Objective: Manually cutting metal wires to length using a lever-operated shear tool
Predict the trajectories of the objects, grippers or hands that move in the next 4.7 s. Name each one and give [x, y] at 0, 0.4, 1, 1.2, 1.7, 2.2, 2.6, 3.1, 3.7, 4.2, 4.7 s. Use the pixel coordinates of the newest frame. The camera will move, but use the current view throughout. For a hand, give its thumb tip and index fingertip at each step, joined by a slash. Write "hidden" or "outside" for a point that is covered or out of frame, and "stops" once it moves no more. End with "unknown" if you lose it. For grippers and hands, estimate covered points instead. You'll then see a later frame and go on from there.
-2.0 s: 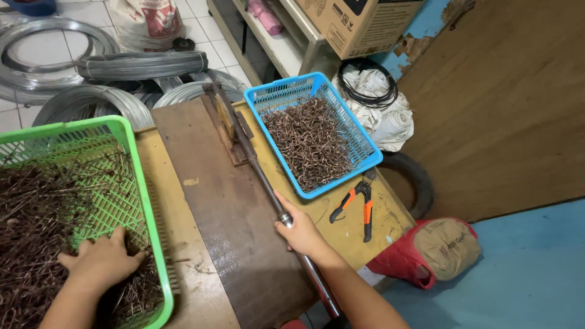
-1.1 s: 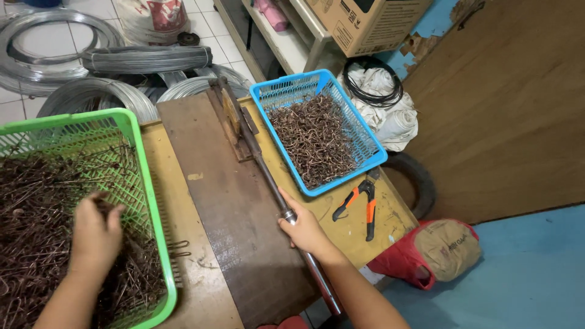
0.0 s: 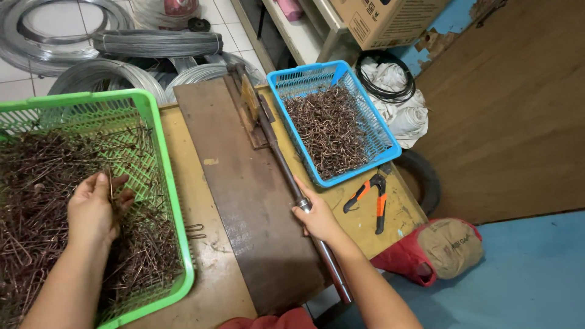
long steel shear lever: [292, 183] [293, 184] [291, 181] [292, 181] [292, 180] [300, 172] [297, 176] [301, 173] [294, 176] stops
copper-colored wire piece: [111, 184] [126, 173] [199, 128] [225, 117] [240, 123] [245, 120] [247, 123] [243, 122] [251, 115] [251, 116] hidden
left hand: [101, 177]/[106, 176] [123, 181]/[121, 170] [199, 133]/[192, 123] [223, 114]/[220, 114] [234, 122]/[234, 122] [243, 123]/[246, 114] [244, 121]/[246, 117] [238, 121]/[237, 117] [244, 118]/[244, 114] [244, 119]/[244, 114] [272, 122]/[271, 107]
right hand: [294, 209]/[294, 174] [294, 207]/[295, 174] [289, 213]/[294, 177] [290, 209]/[292, 176] [292, 207]/[294, 172] [300, 199]/[298, 161] [299, 201]/[297, 165] [303, 199]/[298, 164] [290, 202]/[293, 168] [287, 210]/[287, 175] [291, 205]/[292, 175]

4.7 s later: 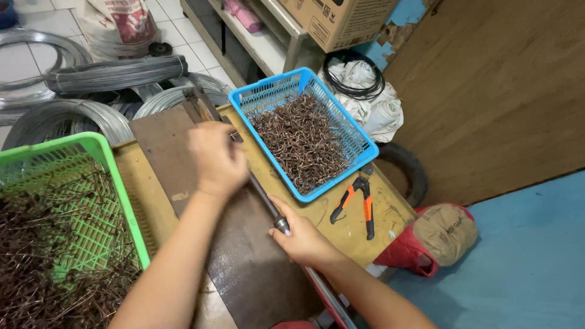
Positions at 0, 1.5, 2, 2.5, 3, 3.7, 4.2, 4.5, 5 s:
copper-colored wire piece: hidden hidden hidden [208, 143] [214, 148] [202, 169] hidden hidden hidden
left hand: [239, 146]/[234, 131] [304, 181]/[299, 146] [279, 165]/[267, 148] [204, 146]/[205, 140] [209, 149]/[210, 147] [191, 168]/[196, 171] [217, 124]/[203, 95] [168, 130]/[169, 123] [172, 134]/[156, 129]
right hand: [272, 232]/[268, 198] [279, 237]/[278, 228] [279, 235]/[279, 228] [270, 232]/[275, 211] [282, 224]/[283, 188] [280, 227]/[283, 193] [277, 229]/[277, 203] [279, 229]/[278, 203] [277, 230]/[269, 196]

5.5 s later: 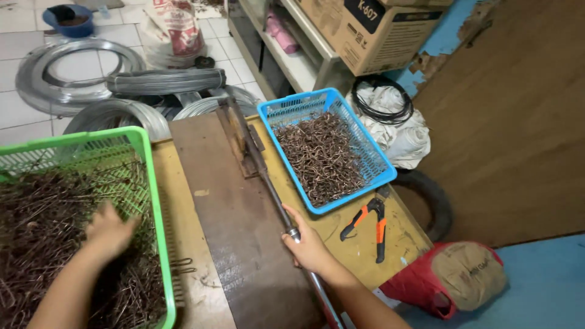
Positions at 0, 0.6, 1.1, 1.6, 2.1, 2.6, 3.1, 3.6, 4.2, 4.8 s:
long steel shear lever: [281, 211] [281, 210] [282, 211] [281, 210] [281, 209] [282, 207] [286, 193] [283, 193] [283, 199] [282, 202]
copper-colored wire piece: hidden hidden [111, 213] [116, 196] [121, 196] [190, 181] [233, 150] [234, 143] [237, 140] [239, 142]
left hand: [139, 215]/[105, 198] [150, 251]/[142, 244] [104, 209]/[129, 209] [108, 204]/[121, 186] [119, 201]/[124, 183] [186, 189]/[190, 181] [231, 149]/[227, 150] [234, 139]/[234, 141] [230, 130]/[224, 128] [236, 146]/[235, 147]
right hand: [284, 236]/[281, 206] [285, 237]/[283, 204] [283, 236]/[284, 205] [283, 235]/[281, 203] [283, 236]/[283, 203] [283, 232]/[286, 201] [286, 213]/[284, 187] [283, 219]/[283, 188] [285, 227]/[286, 198] [283, 229]/[285, 201]

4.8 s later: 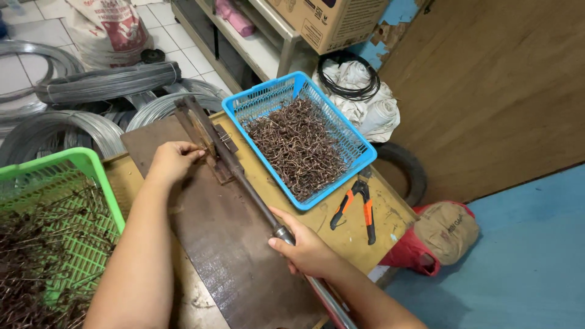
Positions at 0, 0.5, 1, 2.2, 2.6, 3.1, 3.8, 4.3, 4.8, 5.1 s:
copper-colored wire piece: [207, 148] [206, 148] [206, 148] [206, 148] [206, 148] [206, 148] [202, 152] [202, 153] [203, 157] [201, 172]
left hand: [203, 152]/[203, 153] [190, 151]/[171, 146] [299, 179]/[292, 142] [302, 184]/[300, 151] [302, 184]/[299, 152] [298, 176]/[293, 152] [197, 154]/[196, 151] [197, 155]/[194, 147] [196, 158]/[198, 156] [199, 171]/[199, 172]
right hand: [272, 241]/[268, 208] [270, 241]/[268, 208] [272, 237]/[269, 231] [282, 242]/[280, 233] [280, 241]/[281, 234] [280, 239]/[281, 230] [274, 246]/[280, 229] [273, 245]/[276, 238] [276, 242]/[276, 204] [278, 239]/[277, 201]

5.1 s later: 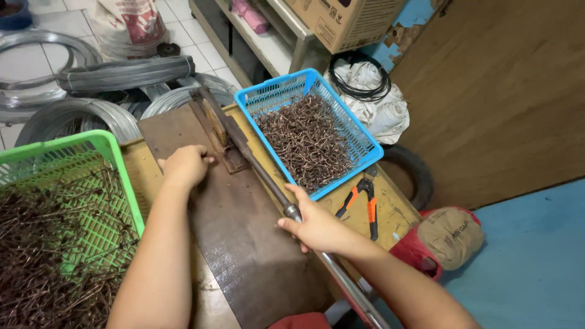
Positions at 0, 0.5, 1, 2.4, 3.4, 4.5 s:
copper-colored wire piece: [212, 159] [221, 166] [205, 179] hidden hidden hidden
left hand: [210, 158]/[210, 159] [225, 152]/[229, 158] [206, 188]/[205, 183] [198, 145]/[190, 140] [135, 241]/[120, 237] [78, 193]/[75, 187]
right hand: [283, 224]/[285, 189] [282, 225]/[284, 191] [281, 231]/[283, 201] [280, 232]/[275, 199] [275, 227]/[271, 189] [276, 226]/[272, 188]

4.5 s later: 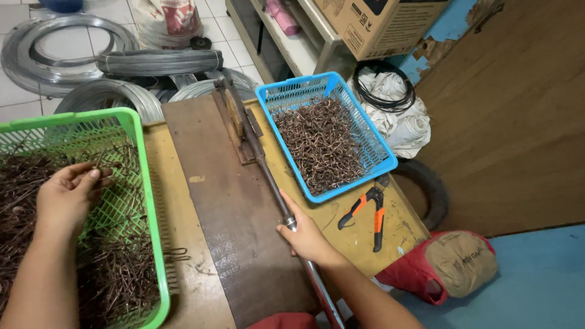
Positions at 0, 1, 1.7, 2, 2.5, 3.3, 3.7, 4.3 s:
long steel shear lever: [278, 197] [286, 186] [281, 195] [278, 196] [276, 193] [278, 198] [277, 195] [275, 190]
copper-colored wire piece: [99, 168] [225, 140] [237, 132] [239, 133] [237, 132] stops
left hand: [97, 171]/[95, 164] [218, 147]/[218, 140] [234, 137]/[229, 128] [233, 136]/[231, 129] [250, 125]/[239, 112] [310, 197]/[326, 156] [312, 204]/[326, 165] [314, 203]/[325, 162]
right hand: [279, 227]/[280, 189] [287, 215]/[294, 169] [280, 226]/[288, 191] [277, 222]/[286, 192] [276, 221]/[283, 194] [269, 226]/[282, 210] [267, 230]/[285, 220] [281, 226]/[287, 217]

